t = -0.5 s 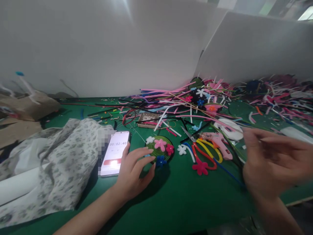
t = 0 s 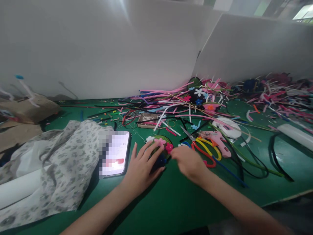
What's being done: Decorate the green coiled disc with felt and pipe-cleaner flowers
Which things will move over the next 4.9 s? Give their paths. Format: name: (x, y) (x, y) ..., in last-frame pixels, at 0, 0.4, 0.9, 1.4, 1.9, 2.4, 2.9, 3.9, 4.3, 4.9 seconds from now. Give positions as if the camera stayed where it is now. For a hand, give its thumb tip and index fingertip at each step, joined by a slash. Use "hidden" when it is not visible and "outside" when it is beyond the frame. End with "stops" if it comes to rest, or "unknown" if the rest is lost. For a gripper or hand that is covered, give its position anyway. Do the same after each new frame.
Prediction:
green coiled disc with flowers: (159, 151) (160, 150) (161, 163) (161, 166) (158, 160) stops
left hand: (161, 165)/(165, 147) (157, 163)/(156, 142) (156, 167)/(154, 144) (157, 162)/(161, 152) (156, 158)/(159, 148) (157, 159)/(158, 145) (157, 159)/(160, 144) (139, 157)/(145, 139) (145, 160)/(148, 145) (148, 162)/(151, 147)

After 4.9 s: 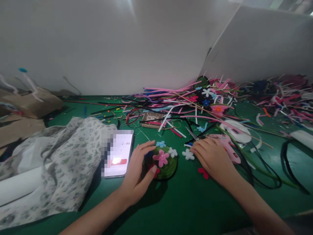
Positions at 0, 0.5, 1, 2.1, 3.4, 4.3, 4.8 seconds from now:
large red felt flower: (204, 172) (205, 171) (205, 171) (183, 136) stops
white felt flower: (188, 155) (191, 157) (193, 160) stops
left hand: (153, 165)/(156, 149) (146, 160)/(150, 151) (146, 156)/(150, 149) (142, 165)/(145, 153) (138, 161)/(139, 159) unknown
right hand: (191, 150)/(190, 152) (184, 175)/(178, 172) (215, 166)/(214, 157) (186, 119)/(184, 118) (170, 110)/(167, 102) (181, 103)/(177, 103) (168, 113)/(161, 110)

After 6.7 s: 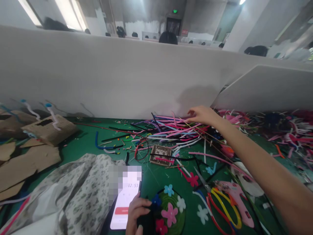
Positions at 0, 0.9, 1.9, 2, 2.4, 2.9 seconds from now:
right hand: (185, 121)/(188, 115) (167, 136)/(167, 132) (172, 143)/(171, 139) (171, 143)/(171, 139) (171, 143)/(171, 140) (193, 189)/(179, 182)

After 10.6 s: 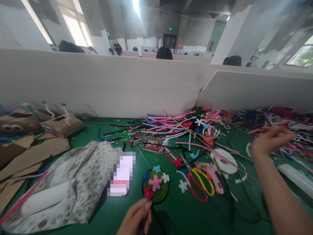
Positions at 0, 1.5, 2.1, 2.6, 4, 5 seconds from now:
red pipe cleaner: (271, 128) (158, 182) (154, 171) (160, 171) (170, 190) (180, 190)
black pipe cleaner: (165, 147) (165, 147) (163, 146) (181, 127) stops
left hand: (150, 189)/(146, 209) (156, 186)/(155, 197) (136, 184)/(140, 194) (141, 186)/(146, 197) (148, 178)/(151, 191) (160, 207)/(164, 195)
right hand: (274, 124)/(267, 118) (165, 184)/(159, 182) (174, 145)/(175, 143) (164, 166)/(164, 153) (171, 193)/(173, 185) (169, 194)/(168, 195)

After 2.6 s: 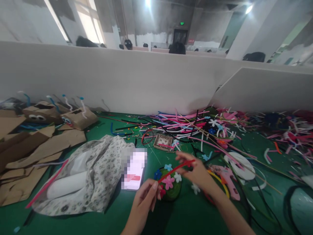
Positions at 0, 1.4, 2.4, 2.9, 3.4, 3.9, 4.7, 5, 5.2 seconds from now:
red pipe cleaner: (175, 170) (186, 189) (196, 190) (198, 197) (196, 190) (251, 205) (199, 213) (202, 215) (202, 226)
left hand: (158, 183)/(161, 193) (164, 175)/(167, 188) (175, 205)/(179, 193) (159, 185)/(181, 184) (161, 186)/(183, 190) (183, 233)/(180, 221) (177, 214)/(170, 233) (178, 200)/(178, 215) (176, 197)/(172, 214)
right hand: (179, 165)/(178, 152) (186, 192)/(187, 185) (186, 194)/(183, 195) (185, 201)/(184, 201) (186, 198)/(186, 199) (218, 195)/(219, 194) (181, 219)/(181, 222) (183, 203)/(182, 209) (180, 208)/(178, 214)

